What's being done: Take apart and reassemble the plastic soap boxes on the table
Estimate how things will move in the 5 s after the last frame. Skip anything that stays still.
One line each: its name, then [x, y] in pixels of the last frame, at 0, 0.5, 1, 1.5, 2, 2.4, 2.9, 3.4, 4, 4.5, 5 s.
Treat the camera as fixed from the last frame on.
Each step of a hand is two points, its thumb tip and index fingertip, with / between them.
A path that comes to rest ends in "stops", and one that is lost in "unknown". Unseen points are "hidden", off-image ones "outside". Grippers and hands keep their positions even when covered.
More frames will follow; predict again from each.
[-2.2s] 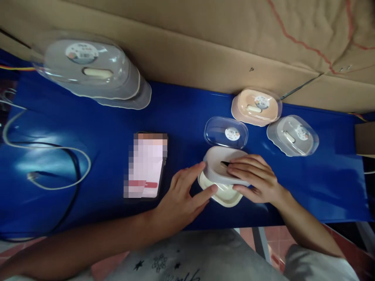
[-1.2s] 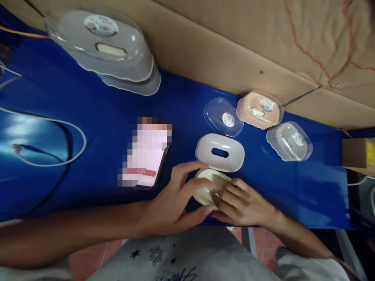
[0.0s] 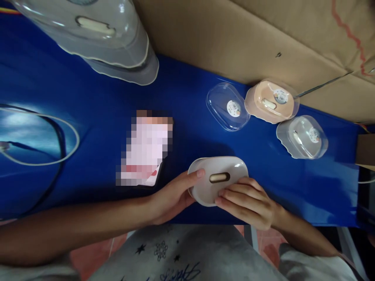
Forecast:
grey slotted soap box body: [219, 180] [216, 184] [213, 172] [210, 169] [209, 169] [221, 121] [205, 117] [211, 93] stops
clear soap box lid with sticker: [228, 107] [228, 107] [231, 138] [211, 165] [210, 164] [223, 113] [206, 111] [213, 85] stops
cream soap box tray: [219, 179] [217, 181] [214, 169] [210, 165] [210, 166] [221, 121] [206, 116] [211, 93] stops
grey slotted soap box body: [300, 139] [300, 139] [300, 139] [300, 139] [300, 139] [300, 139] [300, 139] [300, 139] [238, 162] [214, 190] [214, 195]
clear soap box lid with sticker: [307, 136] [307, 136] [307, 136] [307, 136] [307, 136] [307, 136] [307, 136] [307, 136] [242, 160] [219, 191] [242, 142]
cream soap box tray: [298, 139] [298, 139] [298, 139] [298, 139] [298, 139] [298, 139] [298, 139] [272, 148] [238, 160] [214, 186] [215, 192]
left hand: [203, 166]/[219, 171] [210, 171]/[219, 170] [193, 149]/[212, 155] [186, 145]/[212, 152] [184, 144]/[208, 149] [188, 145]/[214, 156] [196, 157]/[212, 167] [199, 161]/[211, 171] [214, 174]/[217, 170] [199, 153]/[221, 164] [201, 166]/[220, 172]
right hand: [229, 204]/[216, 203] [237, 147]/[241, 122] [244, 155]/[249, 126] [232, 187]/[230, 160] [226, 174]/[228, 161] [240, 134]/[233, 112] [215, 145]/[217, 118] [257, 138]/[282, 113] [234, 179]/[240, 156] [221, 222]/[223, 182] [233, 154]/[241, 131]

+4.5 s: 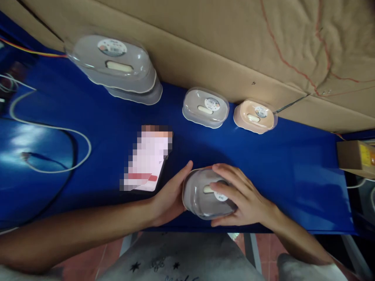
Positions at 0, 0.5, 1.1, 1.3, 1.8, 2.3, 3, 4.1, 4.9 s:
grey slotted soap box body: [210, 194] [210, 198] [210, 181] [215, 181] [218, 177] [219, 177] [220, 176] [228, 172] [221, 166]
clear soap box lid with sticker: [213, 192] [233, 149] [236, 142] stops
cream soap box tray: [210, 190] [210, 194] [210, 178] [214, 177] [218, 175] [218, 175] [220, 174] [205, 174] [218, 205]
left hand: [196, 159]/[216, 169] [197, 171]/[215, 177] [191, 157]/[213, 167] [192, 158]/[214, 168] [194, 159]/[217, 169] [194, 161]/[215, 169] [197, 162]/[215, 169] [202, 175]/[204, 152] [208, 218]/[221, 215]
right hand: [216, 223]/[216, 182] [227, 161]/[231, 140] [220, 213]/[214, 179] [230, 208]/[218, 177] [240, 193]/[223, 172] [242, 191]/[223, 173] [244, 189]/[228, 174] [228, 203]/[232, 156] [227, 199]/[228, 160]

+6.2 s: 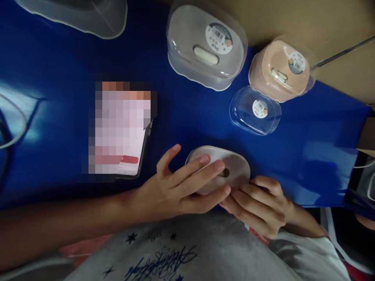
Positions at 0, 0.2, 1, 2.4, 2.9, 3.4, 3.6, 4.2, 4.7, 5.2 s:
grey slotted soap box body: [219, 171] [219, 174] [212, 157] [209, 152] [211, 151] [213, 152] [214, 151] [214, 151] [216, 152] [224, 182]
clear soap box lid with sticker: [255, 111] [255, 111] [255, 111] [225, 136] [225, 139] [216, 153] [217, 152] [216, 151] [217, 151] [226, 167]
cream soap box tray: [221, 173] [217, 175] [212, 157] [214, 151] [212, 152] [213, 153] [214, 152] [213, 150] [213, 150] [223, 176]
left hand: [207, 189]/[227, 189] [208, 189]/[224, 180] [196, 173]/[212, 162] [197, 172]/[213, 162] [198, 174]/[219, 184] [199, 169]/[219, 165] [199, 170]/[218, 163] [198, 169]/[218, 163] [198, 169]/[221, 158] [195, 177]/[214, 154]
right hand: [230, 202]/[223, 197] [222, 202]/[218, 199] [229, 174]/[219, 160] [229, 164]/[237, 133] [227, 171]/[237, 139] [219, 181]/[217, 165] [219, 180]/[219, 161] [219, 176]/[234, 142] [223, 177]/[235, 141] [267, 212]/[245, 147]

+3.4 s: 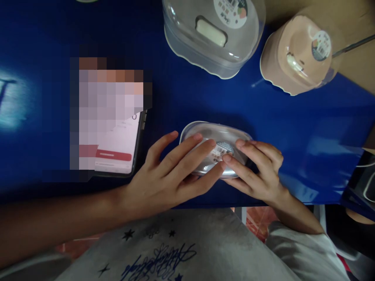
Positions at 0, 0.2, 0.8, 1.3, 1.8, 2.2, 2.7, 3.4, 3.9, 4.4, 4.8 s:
grey slotted soap box body: [211, 33] [211, 33] [211, 33] [211, 33] [211, 33] [211, 33] [211, 33] [211, 33] [211, 33] [201, 131] [204, 153]
clear soap box lid with sticker: [214, 20] [214, 20] [214, 20] [214, 20] [214, 20] [214, 20] [214, 20] [214, 20] [214, 20] [203, 127] [225, 125]
cream soap box tray: [211, 33] [211, 33] [211, 33] [211, 33] [211, 33] [211, 33] [211, 33] [211, 33] [211, 33] [202, 129] [205, 150]
grey slotted soap box body: [216, 149] [217, 148] [216, 148] [219, 149] [227, 183] [228, 186] [227, 169] [262, 107] [282, 109] [285, 111] [285, 111]
clear soap box lid with sticker: [219, 151] [220, 150] [219, 148] [221, 148] [230, 167] [231, 166] [232, 155] [271, 102] [294, 106] [296, 108] [296, 108]
cream soap box tray: [216, 150] [217, 149] [215, 147] [216, 147] [226, 177] [228, 190] [226, 163] [262, 107] [284, 111] stops
left hand: [199, 167]/[222, 165] [200, 168]/[221, 162] [198, 167]/[221, 162] [198, 167]/[225, 158] [195, 176]/[218, 153] [197, 181]/[217, 156] [202, 177]/[214, 140] [202, 181]/[218, 155] [204, 183]/[220, 160] [206, 204]/[229, 220] [204, 191]/[212, 185]
right hand: [221, 179]/[220, 164] [220, 178]/[221, 159] [221, 174]/[241, 140] [224, 176]/[242, 139] [275, 220]/[253, 146] [239, 200]/[245, 155] [235, 198]/[249, 163] [258, 137]/[281, 113] [261, 124]/[301, 66] [213, 161]/[216, 126] [232, 156]/[241, 122]

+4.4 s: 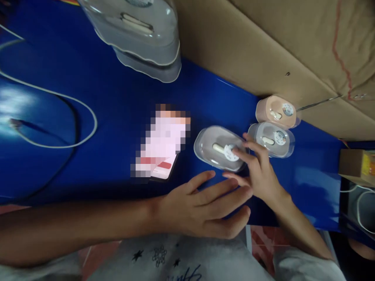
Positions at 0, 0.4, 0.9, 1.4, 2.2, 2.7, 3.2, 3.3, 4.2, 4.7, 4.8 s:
grey slotted soap box body: [219, 150] [220, 166] [220, 181] [223, 166] [227, 147] [227, 147] [229, 151] [231, 154] [230, 168] stops
clear soap box lid with sticker: [221, 148] [235, 147] [235, 117] stops
cream soap box tray: [219, 149] [219, 165] [218, 182] [209, 185] [218, 183] [218, 184] [222, 183] [223, 184] [229, 169] stops
left hand: [225, 203]/[245, 210] [221, 197]/[227, 191] [224, 213]/[225, 210] [226, 233]/[230, 228] [221, 219]/[229, 215] [238, 271]/[202, 235] [221, 210]/[239, 209] [222, 209]/[240, 207] [212, 185]/[232, 190] [214, 185]/[223, 185] [215, 183]/[223, 183]
right hand: [227, 172]/[233, 146] [240, 168]/[246, 145] [238, 197]/[232, 173] [230, 193]/[228, 176] [254, 174]/[253, 162] [247, 179]/[239, 176] [243, 176]/[234, 169] [247, 177]/[237, 173] [235, 189]/[227, 182] [229, 194]/[224, 195] [229, 190]/[224, 192]

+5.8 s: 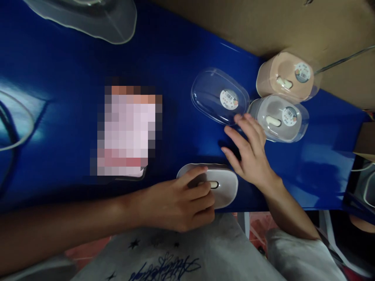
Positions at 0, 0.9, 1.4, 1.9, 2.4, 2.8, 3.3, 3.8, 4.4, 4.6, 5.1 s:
grey slotted soap box body: [208, 186] [210, 167] [204, 158] [212, 163] [212, 165] [213, 166] [211, 162] [211, 163] [213, 161] [211, 150] [209, 62]
clear soap box lid with sticker: [220, 97] [218, 151] [211, 156] [216, 162] [214, 164] [215, 165] [213, 161] [213, 162] [214, 160] [214, 148] [212, 51]
cream soap box tray: [210, 185] [213, 167] [202, 156] [209, 163] [207, 163] [210, 163] [207, 159] [208, 159] [211, 157] [212, 147] [208, 62]
left hand: [205, 205]/[206, 207] [202, 186]/[208, 185] [200, 172]/[223, 171] [198, 172]/[223, 160] [200, 172]/[218, 155] [202, 171]/[215, 153] [200, 169]/[213, 151] [195, 173]/[215, 154] [200, 175]/[215, 154] [199, 175]/[225, 178] [202, 189]/[221, 185]
right hand: [223, 149]/[222, 125] [231, 180]/[228, 153] [225, 181]/[219, 167] [228, 186]/[223, 178] [218, 191]/[213, 173] [218, 188]/[212, 174] [218, 186]/[211, 173] [219, 189]/[211, 179] [218, 182]/[209, 173] [215, 175]/[209, 159] [229, 109]/[251, 47]

